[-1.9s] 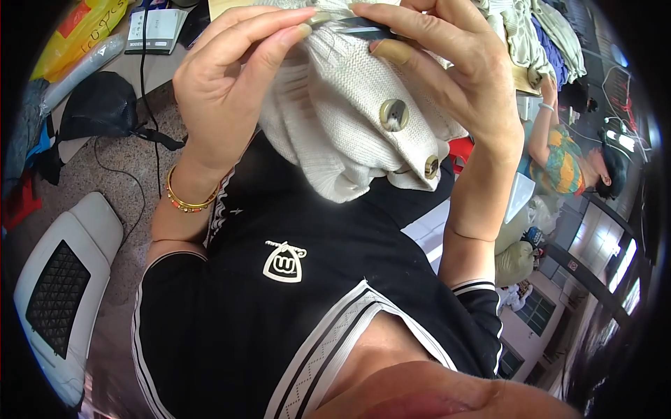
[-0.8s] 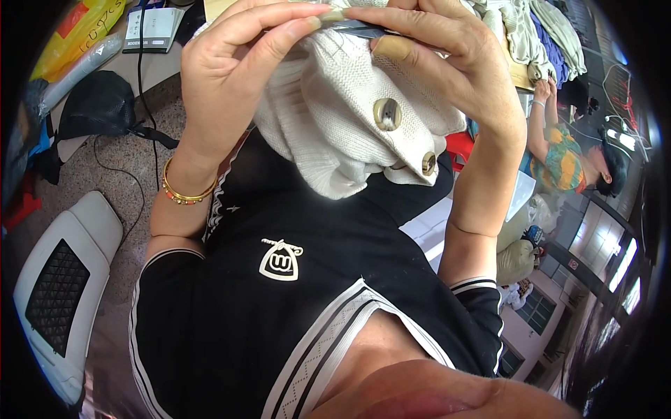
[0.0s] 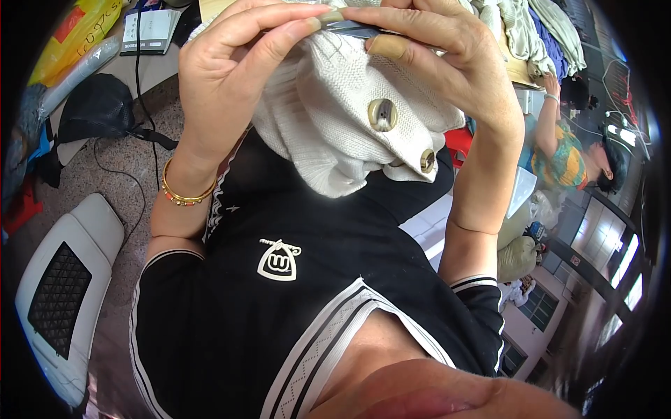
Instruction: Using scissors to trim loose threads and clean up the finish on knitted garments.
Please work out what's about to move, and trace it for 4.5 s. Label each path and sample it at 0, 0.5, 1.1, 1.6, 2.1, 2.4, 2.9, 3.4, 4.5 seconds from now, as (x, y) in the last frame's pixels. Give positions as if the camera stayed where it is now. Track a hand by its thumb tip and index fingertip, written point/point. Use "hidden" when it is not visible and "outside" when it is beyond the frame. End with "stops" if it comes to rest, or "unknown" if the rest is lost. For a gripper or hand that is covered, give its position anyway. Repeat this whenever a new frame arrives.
cream knitted cardigan with buttons: (346, 103) (347, 104) (346, 105) (351, 104) (350, 103) (355, 101) (354, 97) (351, 106) (356, 135)
black thread snips: (362, 29) (365, 32) (358, 31) (378, 29) (423, 45) (440, 48) (442, 53) (458, 71) (396, 101)
left hand: (292, 32)/(308, 12) (293, 31)/(308, 13) (298, 29)/(313, 12) (283, 30)/(299, 10) (298, 54)/(322, 33) (306, 51)/(317, 29) (225, 15)/(253, 4) (157, 5)/outside (322, 75)/(331, 62)
right hand: (373, 48)/(348, 4) (382, 55)/(352, 10) (371, 44)/(358, 8) (400, 60)/(397, 11) (417, 64)/(416, 16) (427, 67)/(436, 25) (432, 66)/(439, 33) (445, 85)/(456, 52) (395, 128)/(410, 88)

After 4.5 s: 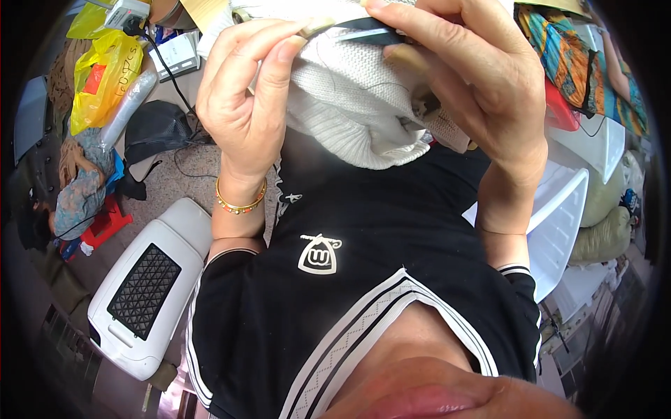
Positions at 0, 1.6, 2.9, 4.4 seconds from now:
black thread snips: (377, 31) (377, 45) (367, 28) (335, 20)
left hand: (291, 40)/(294, 23) (291, 37)/(298, 20) (327, 78)/(327, 53) outside
right hand: (395, 66)/(386, 8) (398, 74)/(379, 17) (398, 49)/outside (397, 19)/outside

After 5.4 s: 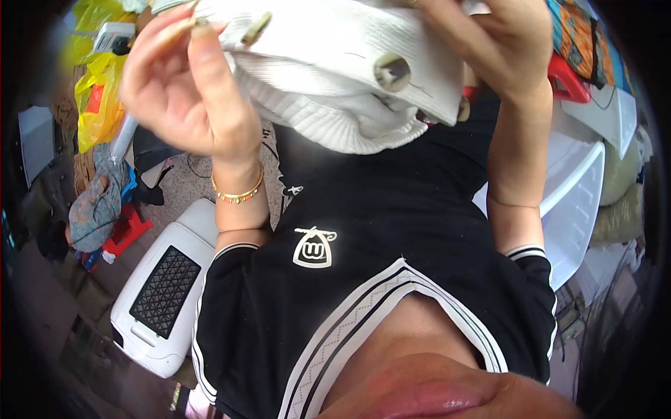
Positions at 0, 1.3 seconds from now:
cream knitted cardigan with buttons: (341, 68) (375, 96)
left hand: (191, 36)/(163, 34) (351, 72)/(358, 35)
right hand: outside (423, 95)/(427, 44)

